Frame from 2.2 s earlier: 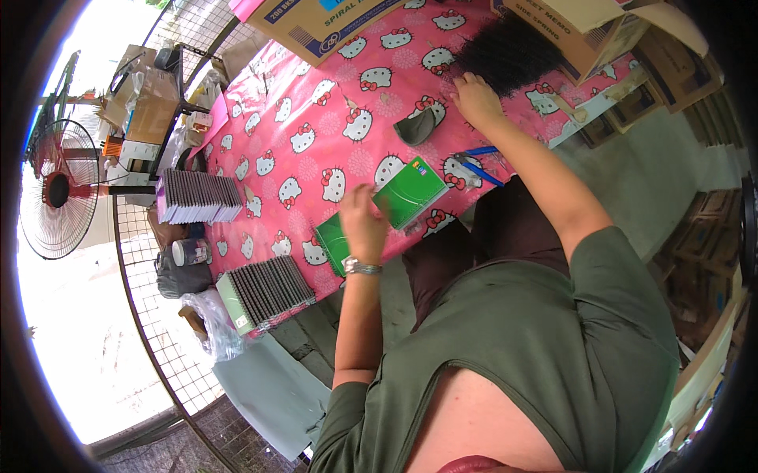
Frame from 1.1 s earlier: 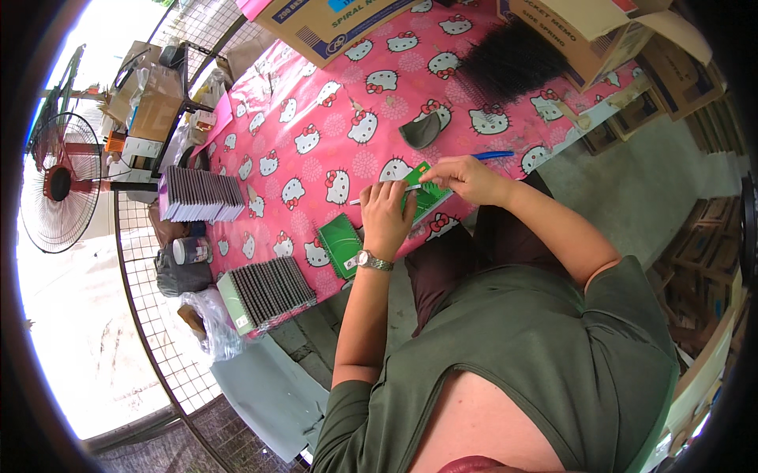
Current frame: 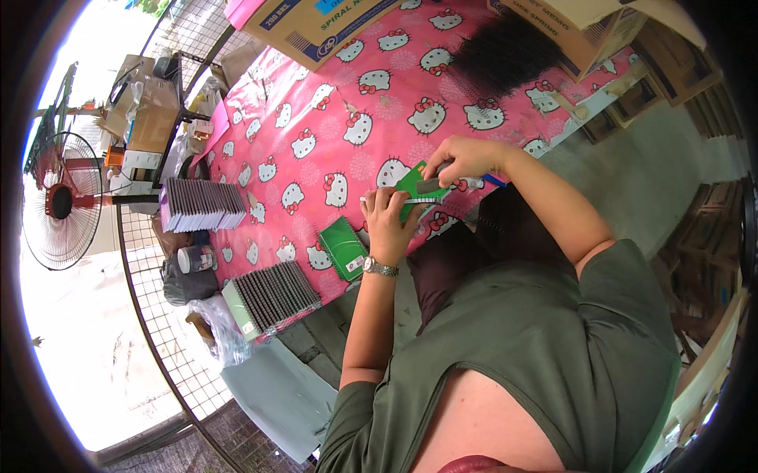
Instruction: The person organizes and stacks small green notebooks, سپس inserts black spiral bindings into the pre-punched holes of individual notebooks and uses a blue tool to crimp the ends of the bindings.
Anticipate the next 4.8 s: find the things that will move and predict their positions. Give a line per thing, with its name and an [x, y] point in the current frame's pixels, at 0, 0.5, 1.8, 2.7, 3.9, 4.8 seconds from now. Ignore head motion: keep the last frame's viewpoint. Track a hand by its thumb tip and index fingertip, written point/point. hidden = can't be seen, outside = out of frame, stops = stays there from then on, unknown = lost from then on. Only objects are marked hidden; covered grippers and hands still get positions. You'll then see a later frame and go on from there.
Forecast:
blue-handled pliers: [493, 180] [493, 180] [493, 180] [493, 180] [432, 214] [399, 217]
dark grey curved pad: [431, 183] [428, 189] [389, 173] [420, 129] stops
small green notebook: [404, 201] [403, 204] [404, 194] [381, 198] [404, 180] [400, 179]
black spiral coil: [431, 200] [427, 206] [409, 195] [379, 199] [385, 173] [385, 171]
left hand: [418, 207]/[405, 194] [426, 207]/[407, 189] [395, 200]/[385, 192] [390, 198]/[383, 193] [384, 198]/[375, 198] [380, 203]/[374, 196]
right hand: [443, 189]/[423, 189] [441, 190]/[420, 186] [403, 169]/[393, 160] [397, 188]/[392, 182] [439, 224]/[428, 187] [411, 229]/[395, 200]

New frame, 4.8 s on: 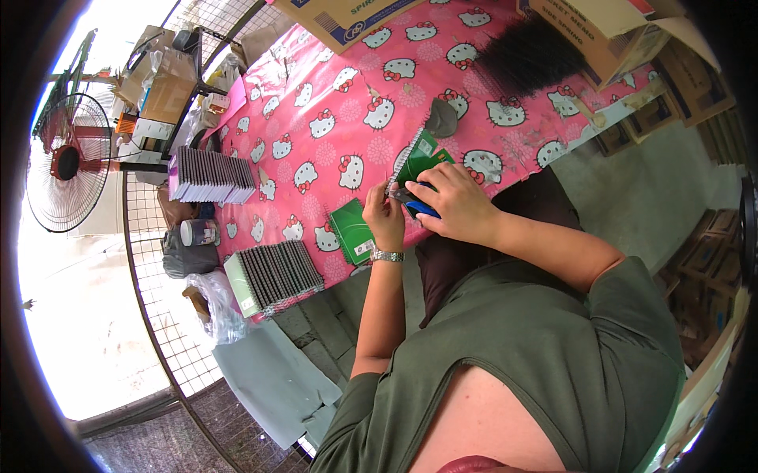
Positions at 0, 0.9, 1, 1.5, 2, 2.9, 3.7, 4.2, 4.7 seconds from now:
blue-handled pliers: [415, 202] [502, 168] stops
dark grey curved pad: [442, 118] [442, 118] [442, 118] [442, 118] [442, 118] [428, 135] [444, 185] [432, 174] [418, 176]
small green notebook: [420, 163] [350, 224] [349, 230] stops
small green notebook: [431, 186] [431, 186] [431, 186] [417, 178] [416, 180] [411, 189] [416, 196] [419, 189] [420, 186]
black spiral coil: [406, 155] [372, 215] [368, 222] [368, 222] [368, 222] [368, 222] [368, 222] hidden hidden
black spiral coil: hidden hidden hidden [457, 162] [453, 170] [434, 188] [435, 199] [434, 192] [429, 188]
left hand: [395, 189]/[389, 182] [372, 226]/[357, 219] [421, 208]/[410, 192] [417, 191]/[417, 177] [427, 181]/[418, 173] [426, 191]/[414, 181] [424, 202]/[410, 189] [414, 198]/[404, 183] [410, 196]/[402, 181]
right hand: [425, 216]/[412, 186] [489, 83]/[495, 79] [491, 79]/[494, 76] [460, 161]/[450, 155] [464, 173]/[450, 167] [442, 150]/[442, 138] [464, 180]/[436, 177] [451, 176]/[422, 174] [442, 174]/[418, 171]

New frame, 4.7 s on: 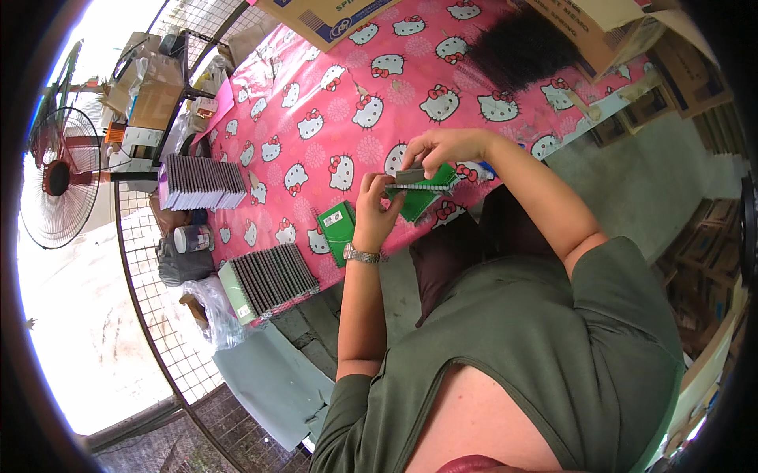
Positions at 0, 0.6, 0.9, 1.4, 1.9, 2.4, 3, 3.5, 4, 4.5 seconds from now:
blue-handled pliers: [487, 168] [487, 168] [487, 168] [481, 167] [406, 219] [453, 191] [518, 149] stops
dark grey curved pad: [410, 176] [406, 177] [397, 176] [444, 112] stops
small green notebook: [412, 187] [413, 187] [413, 187] [411, 177] [416, 169] [372, 202] [344, 234] stops
small green notebook: [420, 199] [420, 199] [420, 199] [420, 199] [420, 199] [420, 199] [428, 173] [407, 182] stops
black spiral coil: [422, 188] [419, 187] [415, 188] [399, 164] [405, 164] [374, 204] [360, 226] stops
black spiral coil: hidden hidden hidden hidden hidden hidden hidden [450, 160] [437, 171] [436, 174]
left hand: [402, 195]/[394, 180] [403, 193]/[387, 179] [400, 192]/[379, 175] [383, 193]/[379, 190] [384, 195]/[381, 187] [352, 211]/[349, 200] [437, 200]/[435, 185] [409, 185]/[406, 173] [418, 179]/[411, 169] [429, 181]/[425, 167]
right hand: [434, 173]/[410, 170] [428, 173]/[412, 170] [418, 178]/[405, 174] [487, 169]/[485, 135] [423, 223]/[408, 190] [466, 201]/[458, 170] [485, 83]/[486, 72] [452, 163]/[437, 158] [439, 178]/[429, 166] [444, 177]/[437, 160]

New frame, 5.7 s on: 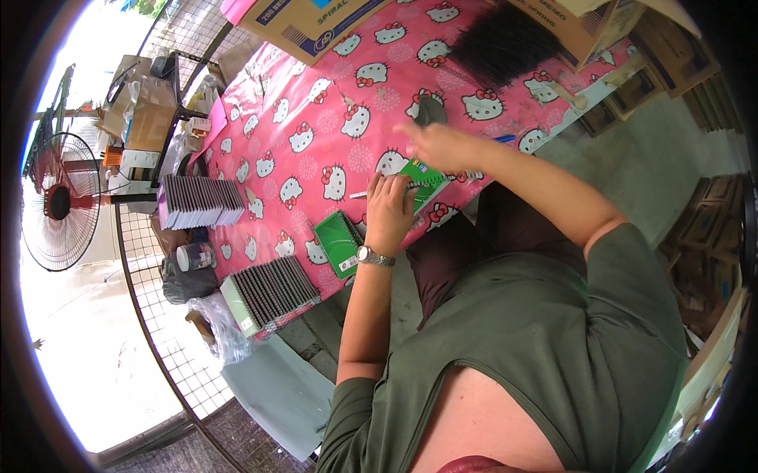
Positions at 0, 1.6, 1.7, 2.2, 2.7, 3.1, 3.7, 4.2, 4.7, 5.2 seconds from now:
blue-handled pliers: [503, 140] [503, 140] [503, 140] [503, 140] [503, 140] [459, 175] [383, 219] [461, 171] [491, 158] [491, 158]
dark grey curved pad: [430, 111] [417, 180] [417, 174] [406, 178] [422, 122] [448, 122] stops
small green notebook: [388, 189] [408, 192] [413, 189] [412, 195] [410, 182] [403, 178] [409, 174] [335, 225] [339, 241] [339, 241]
small green notebook: [424, 182] [424, 182] [424, 182] [424, 182] [424, 182] [424, 182] [424, 182] [424, 182] [415, 176] [395, 191]
black spiral coil: [426, 183] [426, 190] [427, 185] [421, 194] [412, 179] [396, 175] [396, 176] [316, 230] [324, 247] [324, 247]
left hand: [416, 190]/[410, 178] [403, 197]/[393, 187] [405, 196]/[397, 187] [406, 198]/[396, 184] [394, 191]/[384, 184] [382, 195]/[375, 189] [381, 207]/[378, 198] [328, 248]/[322, 243] [417, 201]/[409, 190] [400, 199]/[400, 183]
right hand: [420, 156]/[409, 136] [430, 186]/[409, 176] [431, 183]/[406, 176] [419, 187]/[401, 184] [419, 143]/[415, 112] [478, 188]/[477, 156] [410, 226]/[396, 197] [478, 181]/[470, 159] [476, 75]/[474, 65] [452, 141]/[436, 133]

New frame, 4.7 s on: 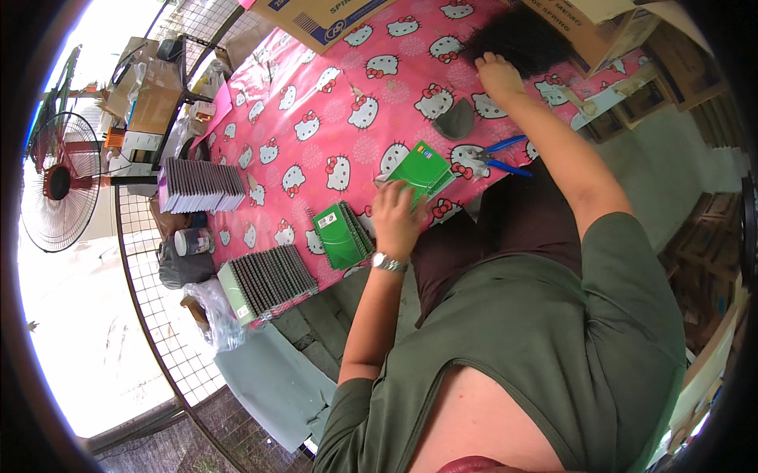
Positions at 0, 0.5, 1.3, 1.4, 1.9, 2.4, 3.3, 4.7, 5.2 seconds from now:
dark grey curved pad: [455, 119] [455, 119] [455, 119] [455, 119] [439, 130] [434, 171] [416, 184] [398, 184] [383, 187]
small green notebook: [418, 173] [399, 185] [399, 190] [400, 188] [398, 188] [412, 189] [408, 194] stops
black spiral coil: hidden [440, 128] [438, 177] [436, 181] [431, 189] [433, 190] [427, 196] [416, 193] [412, 192]
left hand: [418, 198]/[411, 187] [402, 195]/[402, 179] [424, 187]/[418, 173] [426, 188]/[419, 175] [418, 192]/[410, 180] [423, 196]/[409, 183] [421, 204]/[404, 188] [392, 199]/[386, 188] [389, 197]/[370, 182]
right hand: [482, 74]/[481, 63] [456, 139]/[441, 130] [438, 180]/[429, 160] [439, 184]/[430, 160] [438, 143]/[434, 125] [444, 181]/[420, 177] [431, 191]/[416, 187] [411, 186]/[400, 183] [400, 187]/[386, 183]

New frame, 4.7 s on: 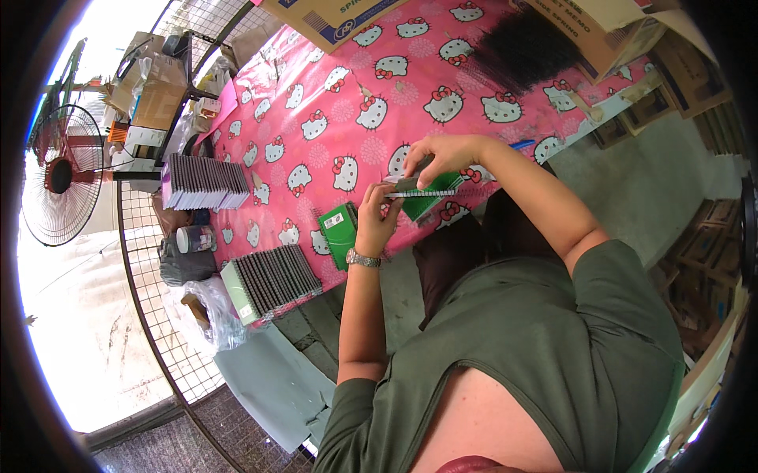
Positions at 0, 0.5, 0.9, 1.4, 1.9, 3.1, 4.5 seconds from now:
blue-handled pliers: [520, 144] [520, 144] [520, 144] [437, 205] [406, 211] [520, 154] [520, 154]
dark grey curved pad: [407, 184] [392, 187] [457, 114] stops
small green notebook: [417, 193] [415, 191] [419, 175] [419, 174] [419, 168] [346, 232] [346, 232]
small green notebook: [422, 203] [422, 203] hidden hidden hidden [428, 177] [402, 180]
black spiral coil: [425, 194] [421, 192] [411, 162] [409, 168] [408, 166] [363, 222] [363, 222]
black spiral coil: hidden hidden hidden hidden hidden [476, 69] [437, 160]
left hand: [400, 199]/[394, 188] [397, 197]/[378, 182] [392, 198]/[382, 188] [388, 187]/[389, 189] [392, 198]/[388, 186] [437, 202]/[438, 185] [420, 179]/[413, 171]
right hand: [420, 187]/[408, 184] [409, 188]/[394, 183] [473, 145]/[475, 106] [443, 215]/[433, 184] [419, 217]/[409, 190] [484, 78]/[483, 70] [450, 159]/[436, 154]

